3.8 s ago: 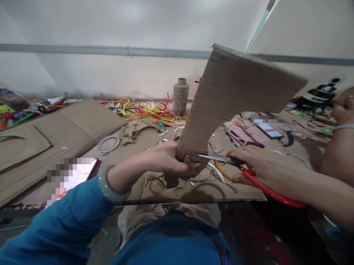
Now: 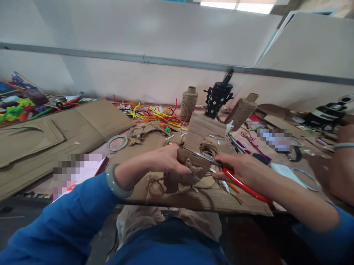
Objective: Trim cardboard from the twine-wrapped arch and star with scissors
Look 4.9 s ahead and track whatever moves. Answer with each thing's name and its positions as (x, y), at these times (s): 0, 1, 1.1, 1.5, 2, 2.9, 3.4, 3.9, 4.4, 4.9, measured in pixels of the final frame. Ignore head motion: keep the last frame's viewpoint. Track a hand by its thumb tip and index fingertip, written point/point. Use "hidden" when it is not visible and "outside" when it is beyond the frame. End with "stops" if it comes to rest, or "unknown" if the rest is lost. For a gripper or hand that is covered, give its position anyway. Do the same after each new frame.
red and yellow scissors: hidden (194, 144) (196, 145) (192, 161) (192, 166) (194, 175) (176, 167) (161, 163) (183, 154) (221, 185)
twine star on cardboard backing: (192, 166) (174, 147) (175, 149) (178, 168) (162, 158) (150, 160) (130, 164) (117, 167) (118, 173) (125, 160)
left hand: (188, 176)/(196, 172) (178, 150)/(176, 146) (178, 153)/(177, 150) (177, 173)/(184, 163) (164, 161)/(165, 153) (150, 160)/(150, 152) (131, 162)/(130, 154) (119, 167)/(121, 160) (120, 167)/(122, 162) (129, 159)/(126, 154)

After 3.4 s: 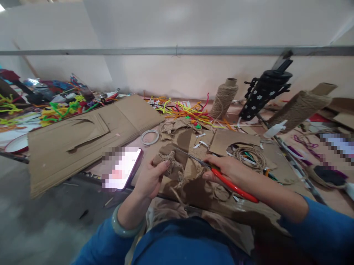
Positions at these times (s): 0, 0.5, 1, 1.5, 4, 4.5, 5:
red and yellow scissors: (211, 169) (195, 162) (216, 155) (263, 197) (281, 239) (272, 196) (278, 193)
twine star on cardboard backing: (170, 162) (157, 163) (157, 167) (162, 156) (164, 164) (162, 164) (175, 153)
left hand: (173, 161)/(170, 151) (159, 163)/(159, 155) (160, 163)/(159, 157) (166, 155)/(162, 150) (165, 163)/(164, 158) (165, 160)/(162, 156) (178, 151)/(173, 148)
right hand: (200, 174)/(200, 169) (181, 168)/(184, 164) (207, 160)/(208, 156) (275, 208)/(262, 192) outside (275, 202)/(269, 195) (288, 205)/(278, 187)

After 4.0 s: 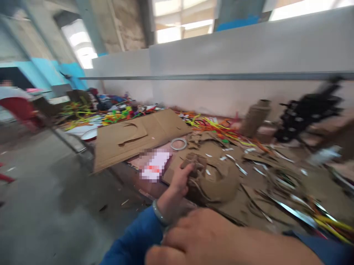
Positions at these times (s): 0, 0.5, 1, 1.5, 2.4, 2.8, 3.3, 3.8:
red and yellow scissors: (313, 219) (317, 223) (326, 222) (345, 175) (287, 146) (275, 153) (290, 150) (277, 156)
twine star on cardboard backing: (194, 165) (191, 166) (206, 155) (245, 134) (251, 149) (249, 153) (259, 149) (249, 151)
left hand: (195, 163)/(193, 161) (194, 162)/(191, 158) (210, 153)/(204, 151) (252, 134)/(240, 127) (252, 152)/(251, 146) (253, 159)/(252, 155) (250, 143)/(249, 149) (258, 154)/(256, 150)
right hand: outside (323, 235)/(315, 226) (345, 244)/(328, 218) (313, 180)/(313, 159) (272, 150)/(267, 137) (256, 156)/(255, 146) (268, 150)/(276, 144) (256, 154)/(265, 148)

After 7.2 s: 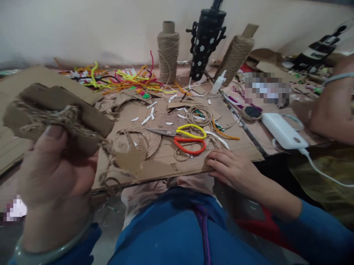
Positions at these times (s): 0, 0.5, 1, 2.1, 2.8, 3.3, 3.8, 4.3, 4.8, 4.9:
red and yellow scissors: (178, 135) (178, 135) (178, 135) hidden (180, 131) (178, 130) (177, 130) (201, 141) (176, 144) (177, 142)
twine star on cardboard backing: hidden (70, 115) (105, 111) (122, 144) (155, 145) (151, 143) (145, 146) (130, 142) (144, 144) (144, 143)
right hand: (209, 170)/(207, 164) (222, 174)/(214, 174) (226, 187)/(214, 189) unknown

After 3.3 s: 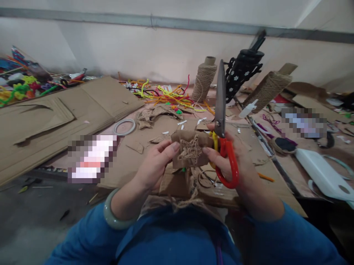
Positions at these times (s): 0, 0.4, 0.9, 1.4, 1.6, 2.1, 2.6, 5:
red and yellow scissors: (219, 144) (218, 143) (243, 155) (220, 154) (220, 153) (218, 156) (247, 174) (249, 193)
twine star on cardboard backing: (190, 149) (184, 150) (176, 144) (187, 148) (187, 148) (185, 148) (172, 151) (176, 161)
left hand: (182, 144)/(186, 143) (190, 153)/(193, 144) (182, 149)/(185, 139) (196, 160)/(199, 150) (196, 159)/(199, 148) (192, 154)/(192, 147) (177, 154)/(180, 144) (177, 171)/(183, 160)

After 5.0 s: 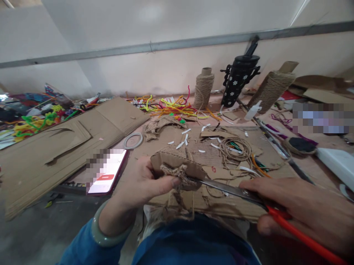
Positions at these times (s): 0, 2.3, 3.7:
red and yellow scissors: (260, 202) (258, 175) (268, 169)
twine star on cardboard backing: (178, 172) (176, 168) (192, 191)
left hand: (180, 181)/(185, 171) (178, 171)/(180, 159) (192, 193)/(200, 187)
right hand: (252, 215)/(235, 195) (253, 174)/(241, 163) (213, 181)/(215, 191)

